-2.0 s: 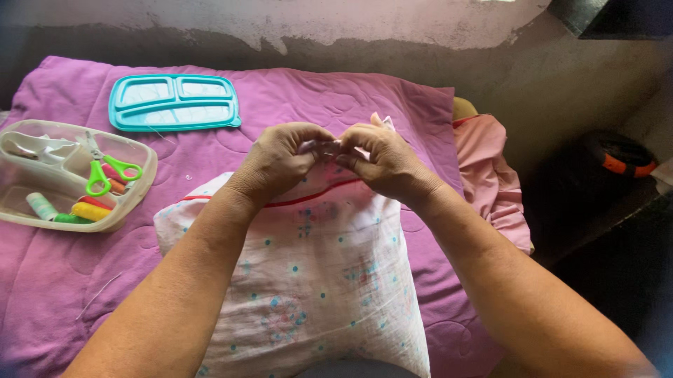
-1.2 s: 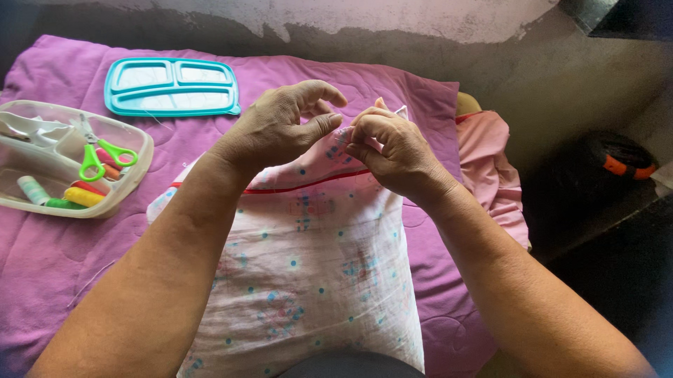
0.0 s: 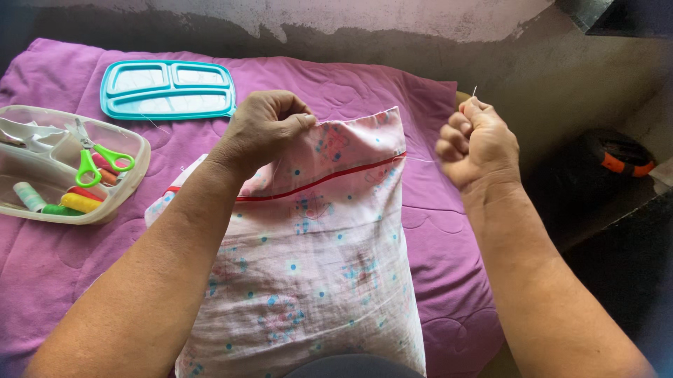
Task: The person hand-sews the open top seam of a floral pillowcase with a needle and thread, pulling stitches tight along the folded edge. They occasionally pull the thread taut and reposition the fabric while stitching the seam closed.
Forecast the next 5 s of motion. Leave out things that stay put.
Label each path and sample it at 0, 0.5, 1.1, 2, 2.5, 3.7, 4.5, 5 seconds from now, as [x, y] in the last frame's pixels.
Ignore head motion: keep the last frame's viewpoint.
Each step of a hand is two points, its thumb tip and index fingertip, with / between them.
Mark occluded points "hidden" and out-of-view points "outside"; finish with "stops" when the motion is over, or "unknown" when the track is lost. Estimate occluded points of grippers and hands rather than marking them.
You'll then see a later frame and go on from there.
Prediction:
sewing needle with white thread: [474, 93] [312, 135] [342, 140] [344, 122] [349, 132] [335, 153] [329, 145] [328, 142]
left hand: [312, 119]/[311, 122] [311, 121]/[313, 123] [312, 123]/[313, 127] [338, 146]/[308, 145] [329, 143]/[312, 142] [321, 141]/[316, 141] [323, 141]/[317, 144] [320, 134]/[317, 138]
right hand: [471, 102]/[468, 106] [309, 140]/[323, 147] [346, 126]/[348, 133] [347, 115]/[348, 119] [350, 132]/[353, 116] [346, 155]/[339, 159] [335, 151]/[331, 164] [333, 153]/[330, 164]

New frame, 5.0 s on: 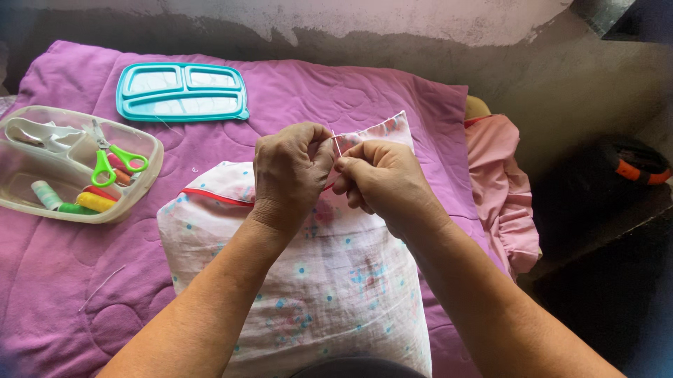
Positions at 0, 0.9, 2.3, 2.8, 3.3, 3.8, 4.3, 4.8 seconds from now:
sewing needle with white thread: [338, 147] [332, 119] [415, 28] [402, 100] [357, 130] [373, 125] [363, 115] [345, 136]
left hand: [329, 138]/[327, 143] [336, 129]/[331, 134] [326, 120]/[328, 122] [325, 119]/[325, 121] [330, 125]/[331, 124] [337, 129]/[336, 124] [338, 129]/[335, 127] [334, 131]/[331, 135]
right hand: [343, 157]/[339, 168] [346, 115]/[330, 121] [416, 24]/[416, 36] [408, 143]/[398, 102] [359, 134]/[363, 128] [380, 128]/[379, 125] [390, 104]/[378, 110] [390, 119]/[383, 126]

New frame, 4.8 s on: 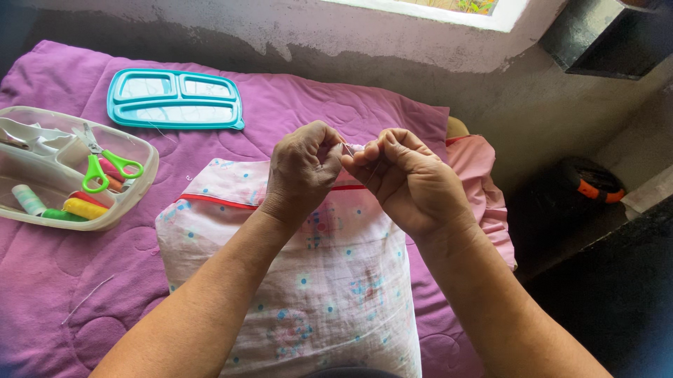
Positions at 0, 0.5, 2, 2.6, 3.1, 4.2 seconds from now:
pillow in floral pillowcase with red trim: [306, 268] [305, 268] [299, 271] [300, 269] [302, 266] [296, 255]
sewing needle with white thread: [349, 149] [341, 148] [358, 162] [363, 165] [490, 130] [634, 215]
left hand: [337, 145]/[334, 148] [351, 159]/[341, 150] [343, 159]/[341, 160] [326, 146]/[326, 147] [307, 151]/[304, 153] [302, 156]/[296, 157]
right hand: [392, 135]/[386, 141] [319, 199]/[317, 193] [364, 168]/[358, 171] [375, 170]/[371, 175] [515, 127]/[506, 133] [647, 216]/[652, 224]

